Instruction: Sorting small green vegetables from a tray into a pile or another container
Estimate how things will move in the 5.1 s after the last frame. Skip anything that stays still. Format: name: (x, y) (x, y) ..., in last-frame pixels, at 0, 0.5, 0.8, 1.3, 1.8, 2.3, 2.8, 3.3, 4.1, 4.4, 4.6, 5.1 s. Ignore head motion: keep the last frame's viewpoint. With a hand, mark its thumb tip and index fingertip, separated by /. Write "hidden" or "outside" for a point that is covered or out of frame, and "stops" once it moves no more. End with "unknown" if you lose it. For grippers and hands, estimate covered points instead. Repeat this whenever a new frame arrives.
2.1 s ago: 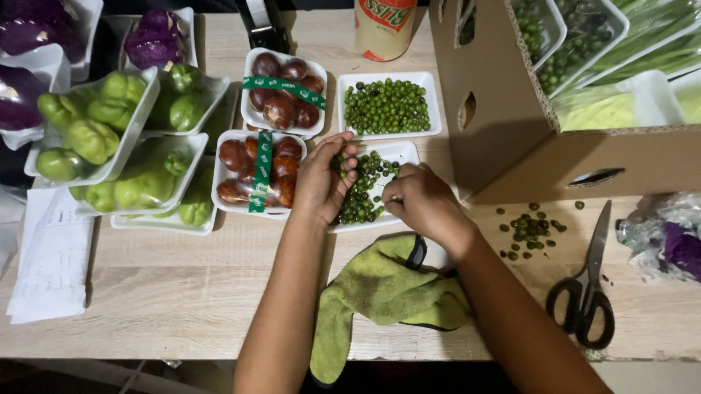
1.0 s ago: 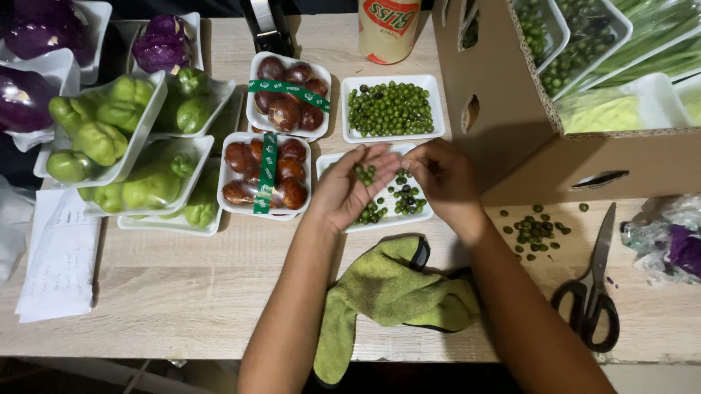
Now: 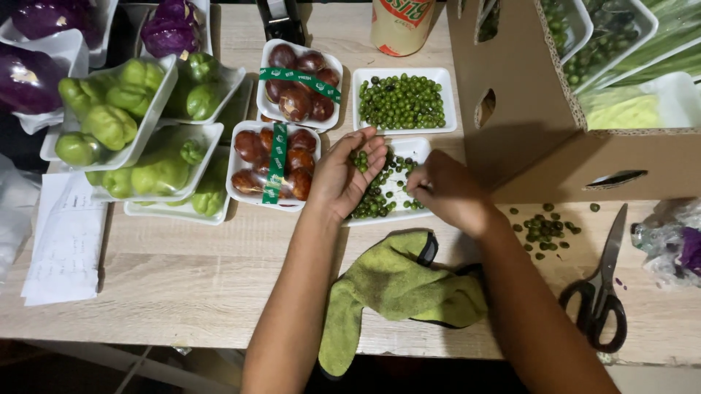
handful of small green berries: (359, 161) (359, 160) (365, 163) (391, 172) (364, 159) stops
left hand: (360, 137)/(373, 130) (362, 138)/(375, 132) (368, 139)/(381, 133) (387, 143)/(413, 146) (350, 130)/(374, 128) (359, 132)/(381, 130) stops
right hand: (412, 191)/(411, 188) (409, 192)/(410, 185) (413, 168)/(410, 163) (414, 161)/(410, 161) (409, 205)/(410, 203) (406, 169)/(404, 170) (411, 168)/(410, 164) (424, 187)/(421, 192) (414, 185)/(406, 187) (414, 188)/(410, 189) (423, 192)/(413, 196) (421, 195)/(416, 192)

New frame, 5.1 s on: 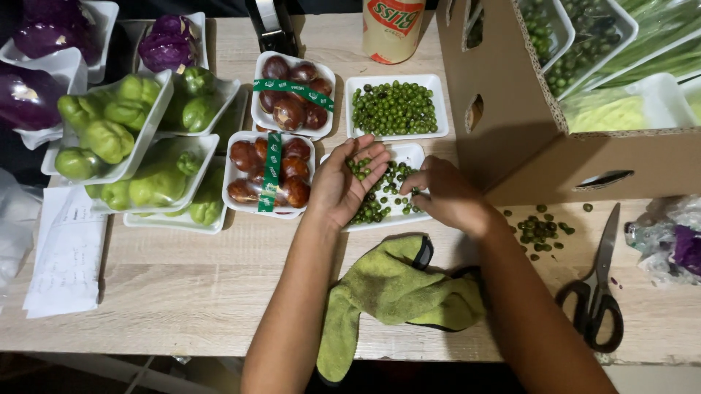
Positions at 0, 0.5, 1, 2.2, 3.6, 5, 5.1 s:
right hand: (416, 199)/(410, 197) (418, 206)/(412, 206) (414, 194)/(415, 197) (409, 198)/(407, 198) (427, 194)/(431, 206) (422, 202)/(421, 203) (423, 205)/(419, 203)

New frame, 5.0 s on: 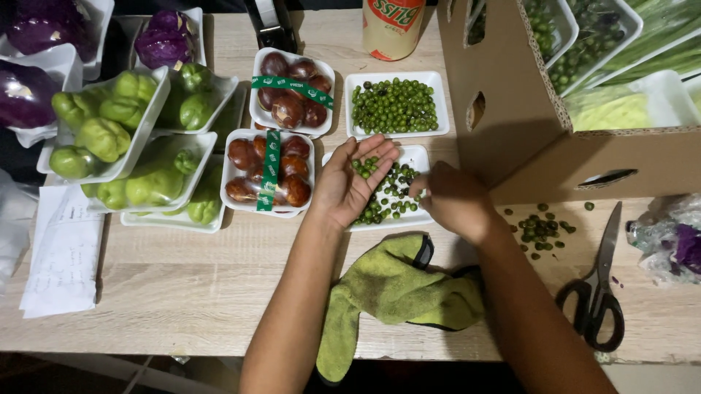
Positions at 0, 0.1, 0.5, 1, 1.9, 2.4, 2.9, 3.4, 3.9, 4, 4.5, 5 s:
handful of small green berries: (366, 166) (365, 166) (366, 167) (368, 168) (381, 176) (381, 177) (387, 178) (364, 166) (378, 173) (384, 177) (362, 163) (360, 162)
left hand: (354, 137)/(383, 137) (353, 137)/(383, 136) (355, 138)/(384, 138) (357, 138)/(385, 138) (374, 146)/(402, 150) (374, 146)/(401, 150) (377, 147)/(407, 154) (356, 142)/(384, 141) (367, 144)/(399, 148) (376, 151)/(406, 155) (352, 139)/(380, 138) (351, 139)/(378, 136)
right hand: (422, 199)/(420, 200) (422, 203)/(418, 201) (413, 174)/(404, 167) (414, 169)/(404, 168) (413, 166)/(404, 160) (413, 174)/(407, 166) (412, 163)/(408, 159) (412, 209)/(416, 207) (408, 172)/(408, 165) (410, 170)/(406, 162) (427, 165)/(414, 169) (422, 174)/(417, 183)

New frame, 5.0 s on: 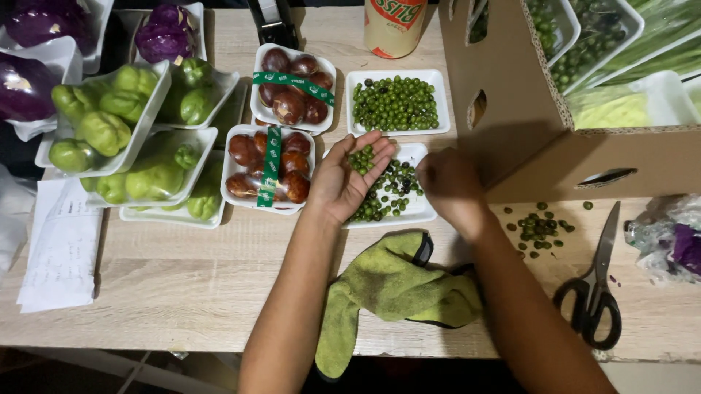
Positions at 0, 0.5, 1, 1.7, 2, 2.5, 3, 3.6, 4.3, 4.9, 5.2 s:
handful of small green berries: (360, 160) (360, 160) (359, 158) (360, 160) (359, 159) (363, 161) (365, 162) (379, 172) (358, 156) (340, 144) (343, 147)
left hand: (352, 136)/(379, 134) (352, 135)/(379, 132) (349, 135)/(377, 132) (352, 136)/(377, 134) (351, 135)/(377, 132) (355, 136)/(381, 134) (358, 137)/(385, 137) (376, 148)/(401, 151) (345, 132)/(375, 127) (314, 122)/(349, 111) (319, 123)/(353, 114)
right hand: (422, 173)/(418, 181) (418, 174)/(407, 166) (422, 183)/(417, 192) (412, 180)/(402, 162) (403, 177)/(397, 167) (407, 168)/(402, 159) (419, 157)/(404, 151) (406, 162)/(403, 153) (415, 157)/(419, 152) (396, 203)/(375, 202) (405, 193)/(393, 189)

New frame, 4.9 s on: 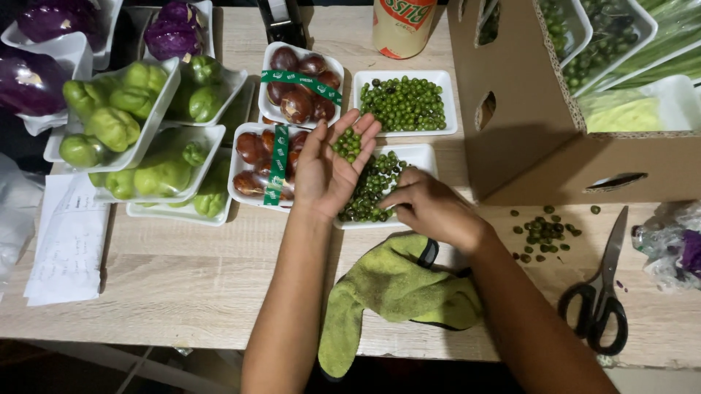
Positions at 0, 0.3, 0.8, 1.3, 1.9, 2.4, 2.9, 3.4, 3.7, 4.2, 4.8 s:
left hand: (322, 122)/(357, 111) (327, 123)/(360, 114) (333, 124)/(365, 116) stops
right hand: (402, 204)/(381, 203) (412, 194)/(399, 190) (420, 181)/(409, 177) (417, 183)/(403, 182) (426, 170)/(414, 163) (431, 172)/(418, 167) (422, 181)/(398, 164) (421, 193)/(393, 175) (420, 185)/(397, 165) (409, 197)/(389, 193) (417, 183)/(398, 175)

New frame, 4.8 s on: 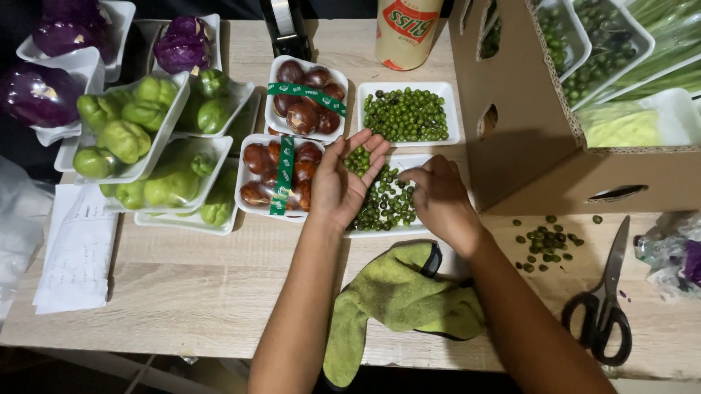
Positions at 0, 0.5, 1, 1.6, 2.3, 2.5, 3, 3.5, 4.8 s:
handful of small green berries: (357, 160) (357, 160) (356, 160) (358, 161) (359, 161) (359, 161) (366, 164) (395, 184) (351, 156)
left hand: (341, 138)/(368, 131) (341, 138)/(370, 131) (341, 137)/(369, 130) (343, 138)/(370, 131) (345, 138)/(372, 131) (345, 137)/(372, 131) (354, 141)/(381, 136) (386, 156)/(417, 161) (323, 135)/(358, 123)
right hand: (420, 192)/(402, 183) (415, 193)/(389, 185) (400, 199)/(391, 194) (397, 205)/(394, 197) (403, 182)/(395, 169) (405, 184)/(396, 172) (412, 176)/(409, 167) (430, 158)/(423, 146) (419, 184)/(416, 181)

